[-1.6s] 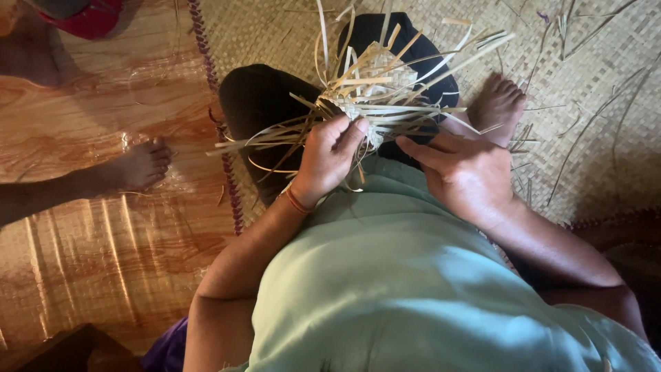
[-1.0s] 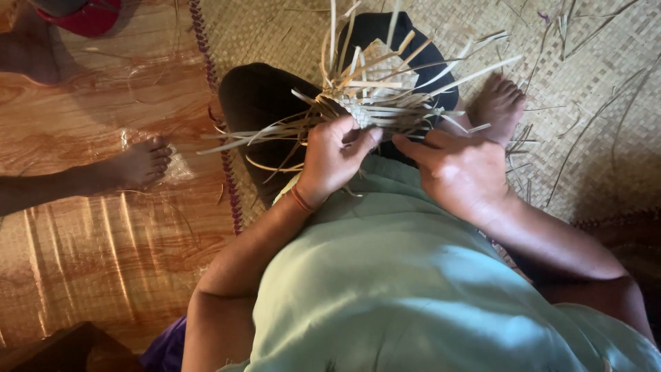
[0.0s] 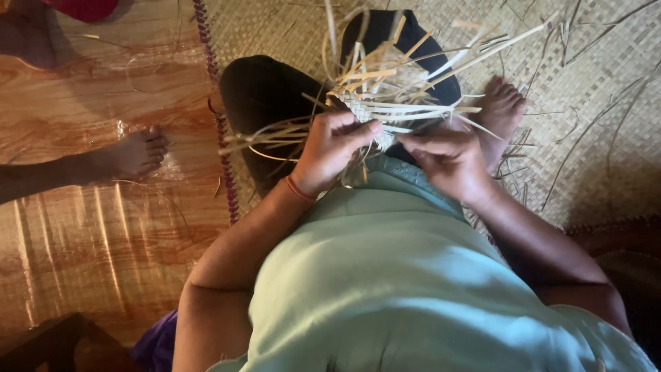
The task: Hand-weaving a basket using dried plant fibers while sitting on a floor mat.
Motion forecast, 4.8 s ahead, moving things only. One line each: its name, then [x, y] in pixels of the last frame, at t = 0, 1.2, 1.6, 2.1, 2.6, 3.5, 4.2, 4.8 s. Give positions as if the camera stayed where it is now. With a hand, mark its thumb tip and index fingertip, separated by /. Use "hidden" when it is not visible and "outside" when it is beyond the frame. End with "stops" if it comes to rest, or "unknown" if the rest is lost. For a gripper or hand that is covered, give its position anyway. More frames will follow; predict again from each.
partly woven straw basket: [378, 93] [379, 101] [379, 100] [380, 100] [383, 100] [386, 94] [386, 100] [398, 107]
left hand: [386, 125]/[370, 148] [387, 121]/[375, 143] [380, 123]/[370, 152] [373, 112]/[369, 144] [375, 125]/[362, 151] [379, 139]/[367, 150] [382, 128]/[367, 153] [380, 122]/[392, 124]
right hand: [410, 145]/[399, 143] [411, 143]/[404, 148] [410, 141]/[404, 150] [415, 147]/[400, 147] [407, 142]/[396, 146] [427, 142]/[410, 137] [409, 149]/[403, 150] [417, 132]/[418, 126]

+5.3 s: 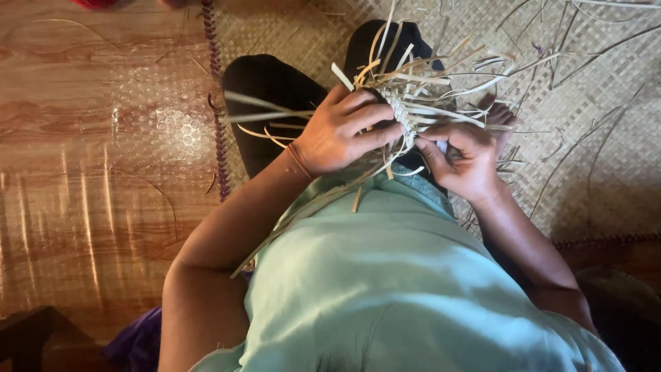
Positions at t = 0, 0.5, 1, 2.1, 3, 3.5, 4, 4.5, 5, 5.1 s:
small white-handled weaving tool: [441, 147] [439, 145] [437, 146] [434, 149] [433, 150] [431, 151] [429, 152] [426, 153] [433, 151] [435, 149]
left hand: [397, 127]/[404, 129] [391, 149]/[405, 154] [376, 142]/[383, 134] [359, 136]/[365, 127] [355, 147]/[362, 137] [366, 144]/[367, 136] [390, 138]/[399, 106] [384, 145]/[368, 136] [382, 142]/[379, 148] [389, 135]/[383, 150]
right hand: [419, 137]/[423, 132] [420, 135]/[420, 131] [417, 138]/[417, 135] [411, 145]/[416, 140] [411, 146]/[416, 141] [409, 150]/[414, 145] [406, 151]/[412, 145] [403, 153]/[405, 147] [410, 152]/[412, 147] [411, 153]/[415, 147]

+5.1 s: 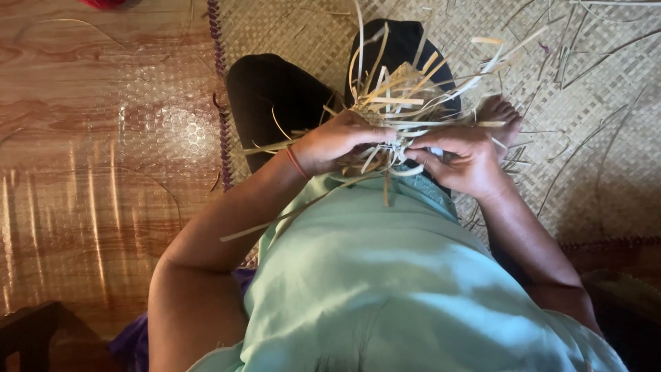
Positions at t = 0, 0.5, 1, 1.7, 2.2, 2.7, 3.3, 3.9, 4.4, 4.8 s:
partly woven straw basket: [397, 106] [393, 101] [392, 97] [400, 101] [395, 98] [394, 97] [392, 93] stops
left hand: [389, 136]/[382, 151] [391, 134]/[378, 144] [384, 129]/[375, 143] [382, 134]/[374, 136] [383, 133]/[372, 144] [383, 139]/[374, 148] [380, 140]/[370, 145] [376, 138]/[370, 143] [380, 139]/[363, 144] [392, 137]/[370, 152]
right hand: [411, 154]/[414, 148] [417, 142]/[406, 140] [424, 151]/[402, 143] [408, 158]/[401, 146] [426, 154]/[400, 147] [428, 152]/[402, 148] [426, 154]/[404, 146] [420, 153]/[403, 149] [417, 151]/[405, 148] [423, 145]/[408, 140]

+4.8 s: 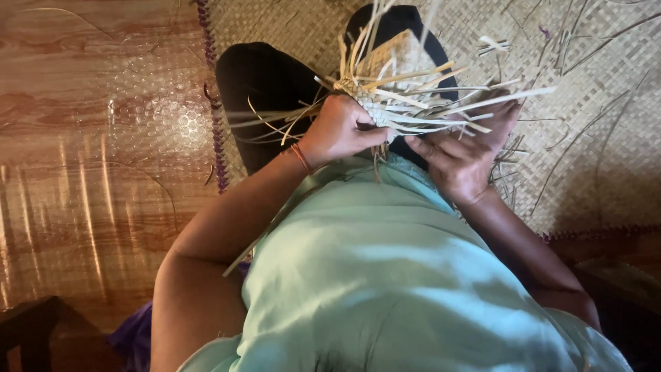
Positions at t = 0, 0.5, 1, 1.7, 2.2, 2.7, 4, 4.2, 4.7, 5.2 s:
left hand: [391, 130]/[369, 146] [382, 138]/[371, 151] [384, 142]/[373, 155] [390, 131]/[375, 146] [394, 134]/[375, 140] [395, 136]/[366, 150] [388, 137]/[389, 126] [391, 133]/[389, 129] [390, 130]/[384, 128] [393, 134]/[388, 125]
right hand: [423, 138]/[408, 133] [422, 145]/[409, 138] [420, 156]/[413, 142] [427, 143]/[419, 142] [433, 146]/[414, 135] [434, 135]/[414, 137] [417, 132]/[415, 132] [425, 150]/[416, 144] [446, 159]/[416, 146] [432, 144]/[421, 141]

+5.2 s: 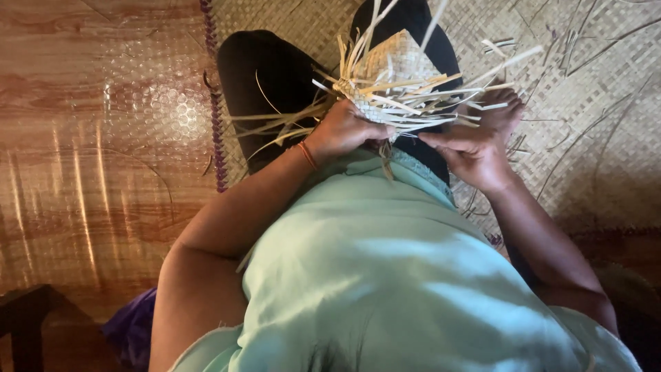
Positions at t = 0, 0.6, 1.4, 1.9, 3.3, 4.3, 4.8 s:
partly woven straw basket: [391, 83] [383, 77] [400, 81] [398, 73] [371, 66] [363, 54] [387, 76]
small white-handled weaving tool: [415, 135] [412, 133] hidden hidden hidden hidden [508, 183]
left hand: [397, 130]/[393, 122] [390, 126]/[385, 123] [395, 123]/[383, 140] [397, 119]/[384, 144] [373, 103]/[367, 131] [364, 97]/[351, 112] [365, 108]/[352, 117]
right hand: [437, 141]/[425, 138] [445, 143]/[423, 137] [418, 150]/[413, 137] [411, 128]/[410, 133] [459, 122]/[451, 119] [459, 132]/[452, 122] [490, 150]/[482, 137]

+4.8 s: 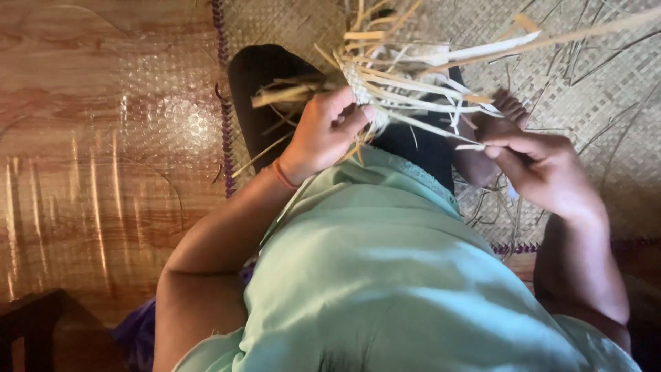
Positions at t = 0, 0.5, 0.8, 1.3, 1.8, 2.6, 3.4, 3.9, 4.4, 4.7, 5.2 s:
partly woven straw basket: [393, 83] [394, 93] [393, 92] [388, 91] [392, 71] [392, 69] [386, 59] [408, 85] [415, 89] [408, 81] [427, 97]
small white-handled weaving tool: [511, 190] hidden hidden hidden hidden hidden [573, 257] [462, 160] [463, 166] [464, 169] [465, 174]
left hand: [370, 114]/[358, 122] [385, 119]/[368, 126] [379, 112]/[377, 110] [384, 105]/[379, 103] [379, 84]/[381, 79] [380, 88]/[381, 81] [378, 63]/[383, 55] [394, 95]/[404, 95] [391, 106]/[398, 78] [396, 121]/[396, 68] [412, 118]/[394, 111]
right hand: [493, 158]/[485, 145] [459, 154]/[457, 153] [455, 162]/[449, 161] [453, 166]/[445, 159] [466, 164]/[465, 161] [456, 173]/[448, 165] outside [449, 104]/[441, 92] [402, 124]/[429, 80] [407, 121]/[436, 76] [410, 131]/[449, 59]

